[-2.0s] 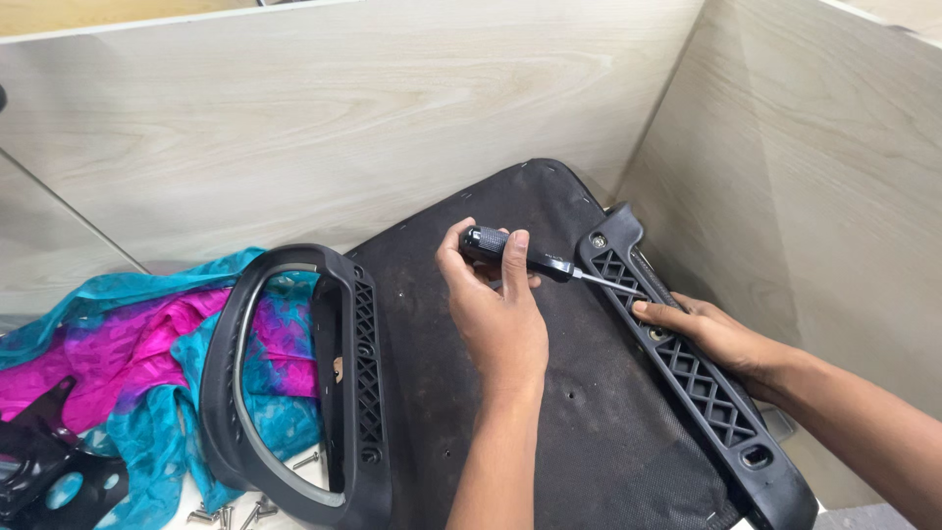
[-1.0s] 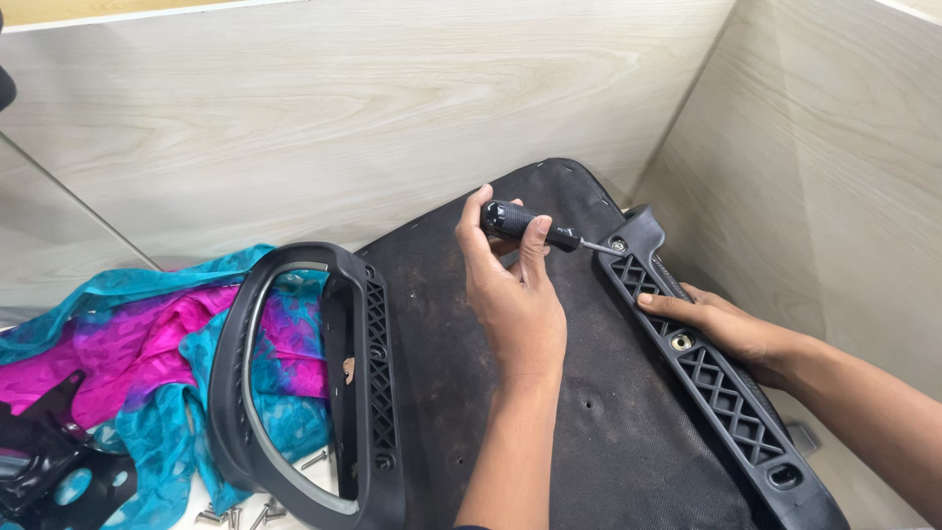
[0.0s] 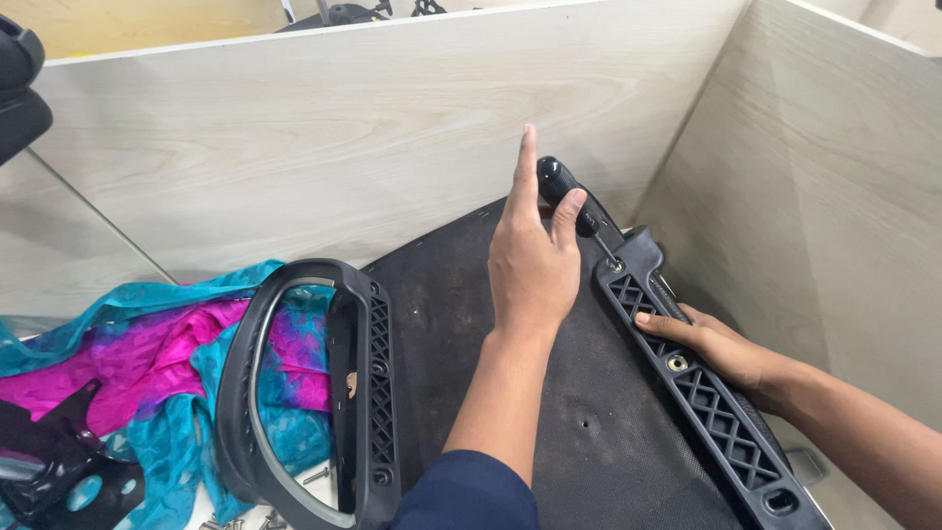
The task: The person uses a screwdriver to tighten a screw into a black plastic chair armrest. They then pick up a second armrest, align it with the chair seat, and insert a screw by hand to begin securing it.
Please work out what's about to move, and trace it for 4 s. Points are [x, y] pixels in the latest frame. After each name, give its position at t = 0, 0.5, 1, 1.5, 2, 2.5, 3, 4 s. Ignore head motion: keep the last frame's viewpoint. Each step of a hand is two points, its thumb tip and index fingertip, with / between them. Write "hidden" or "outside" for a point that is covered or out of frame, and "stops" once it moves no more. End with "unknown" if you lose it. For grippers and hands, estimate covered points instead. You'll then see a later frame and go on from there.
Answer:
black-handled screwdriver: [577, 211] [602, 199] [572, 203] [577, 214] [584, 201] [575, 211] [590, 204] [594, 199]
silver screw: [615, 265] [618, 258] [616, 263] [623, 264] [626, 257] [623, 259] [621, 258] [634, 251]
left hand: [586, 191]/[524, 125] [605, 168]/[601, 105] [562, 167]/[555, 108] [585, 190]/[569, 140] [570, 166]/[572, 106] [580, 179]/[570, 141] [589, 177]/[592, 110] [573, 164]/[577, 84]
right hand: [636, 312]/[649, 331] [630, 305]/[638, 324] [632, 296]/[646, 314] [630, 290]/[640, 319] [631, 271]/[629, 322] [630, 274]/[625, 312] [626, 273]/[627, 302] [623, 274]/[629, 298]

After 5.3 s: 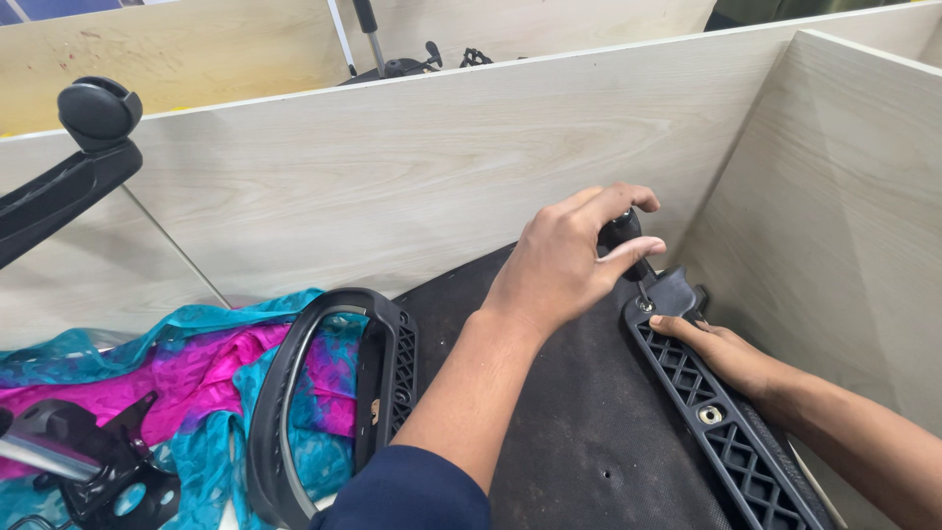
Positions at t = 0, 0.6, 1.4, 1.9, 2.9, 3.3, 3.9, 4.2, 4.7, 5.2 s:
black-handled screwdriver: [630, 256] [624, 271] [621, 273] [613, 272] [623, 274] [628, 267] [613, 262] [613, 270] [616, 260] [606, 268]
left hand: [668, 246]/[652, 206] [638, 270]/[607, 245] [598, 258]/[608, 255] [601, 264]/[600, 264] [608, 286]/[612, 264] [620, 275]/[603, 237] [604, 273]/[608, 245] [609, 267]/[584, 264] [603, 269]/[602, 243] [572, 271]/[596, 236]

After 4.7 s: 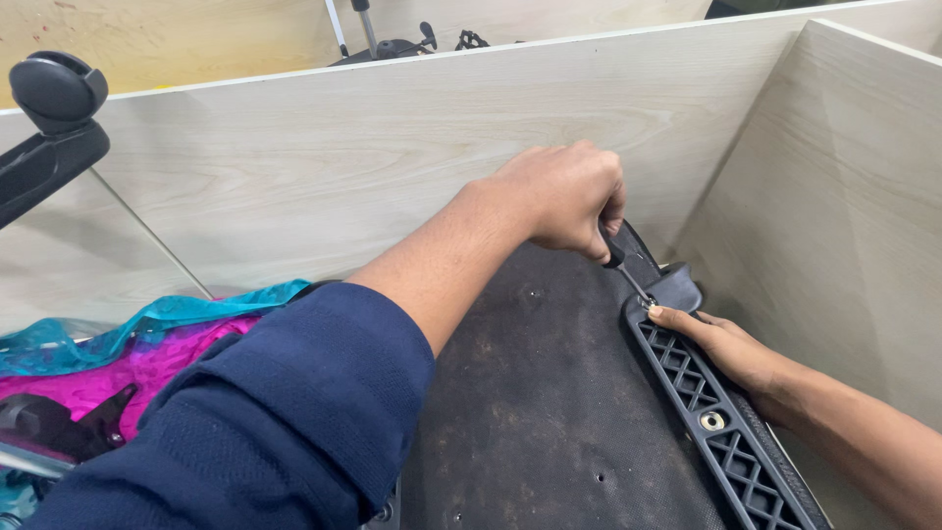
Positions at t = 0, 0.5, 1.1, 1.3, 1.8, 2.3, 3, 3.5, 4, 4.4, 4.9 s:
black-handled screwdriver: [612, 253] [603, 261] [607, 257] [595, 259] [606, 262] [607, 273] [620, 246] [610, 246] [624, 241] stops
left hand: [599, 262]/[598, 235] [567, 264]/[591, 228] [605, 248]/[589, 245] [611, 252]/[595, 253] [593, 261]/[578, 253] [580, 274]/[585, 246] [640, 227]/[618, 191] [592, 186]/[587, 134] [622, 175]/[653, 103] [612, 177]/[634, 98] [598, 189]/[623, 114]
right hand: [655, 314]/[657, 356] [652, 310]/[658, 341] [654, 310]/[662, 341] [653, 309]/[666, 334] [651, 310]/[660, 340] [651, 311]/[656, 344] [650, 311]/[661, 339] stops

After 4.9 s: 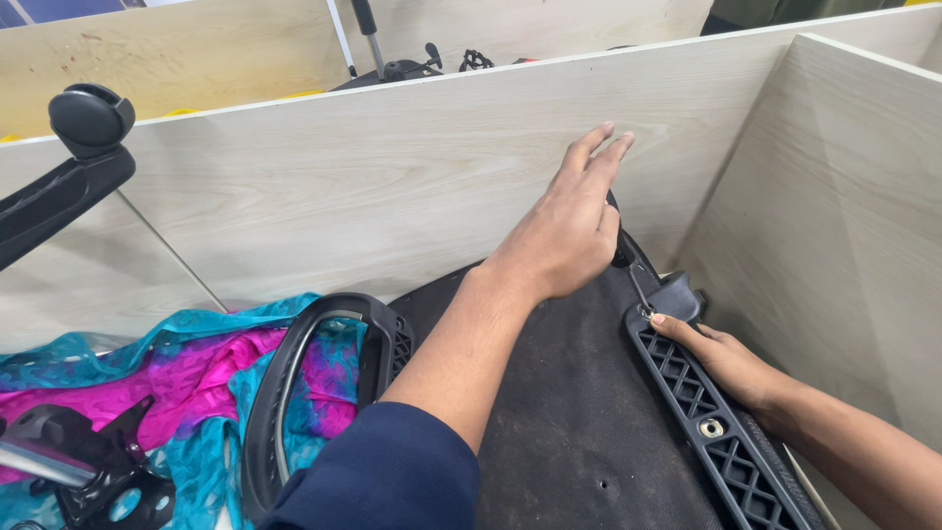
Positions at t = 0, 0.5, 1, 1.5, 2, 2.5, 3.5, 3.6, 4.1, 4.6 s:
left hand: [601, 201]/[624, 129] [664, 205]/[659, 142] [648, 219]/[647, 177] [629, 223]/[625, 163] [605, 232]/[602, 146] [599, 206]/[600, 139] [621, 246]/[609, 193] [620, 247]/[607, 182] [631, 246]/[626, 181] [622, 238]/[608, 165]

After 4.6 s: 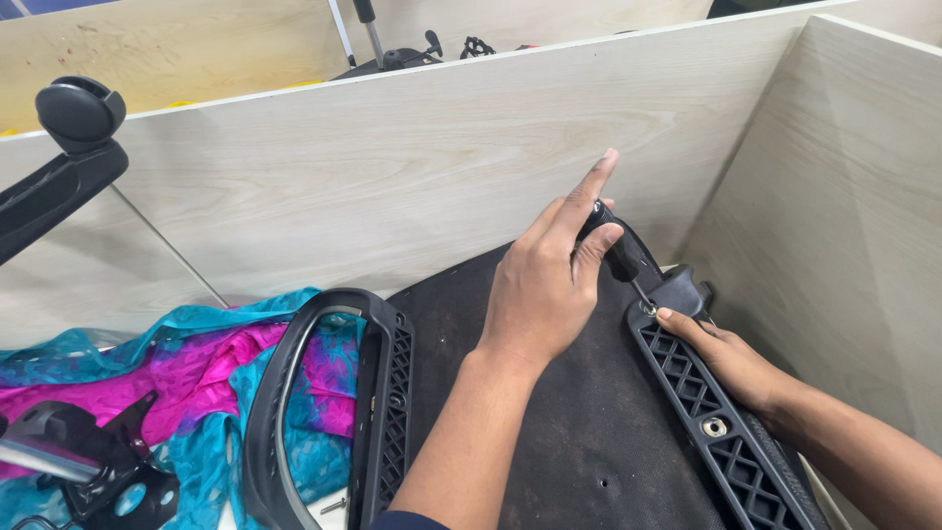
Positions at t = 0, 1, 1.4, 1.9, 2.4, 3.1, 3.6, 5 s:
left hand: [624, 232]/[611, 156] [638, 232]/[625, 180] [582, 252]/[582, 151] [621, 241]/[606, 194] [621, 233]/[608, 168] [636, 229]/[611, 177] [629, 227]/[607, 149] [615, 226]/[601, 165]

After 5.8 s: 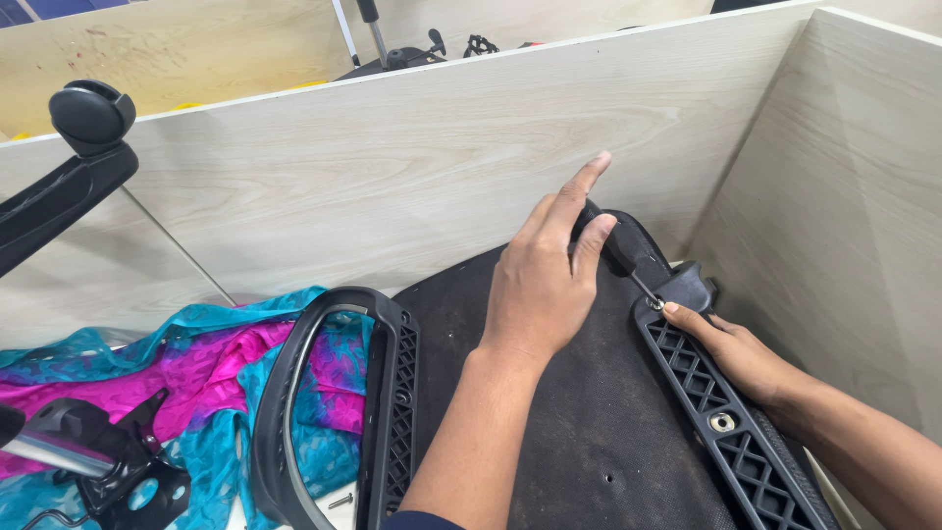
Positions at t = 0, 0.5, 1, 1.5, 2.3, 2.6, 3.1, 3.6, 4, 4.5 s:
left hand: [608, 227]/[599, 168] [582, 239]/[565, 152] [628, 237]/[609, 168] [615, 229]/[591, 166] [606, 232]/[580, 194] [584, 223]/[563, 162] [580, 233]/[558, 162] [576, 215]/[555, 169] [610, 218]/[585, 196] [602, 217]/[594, 165]

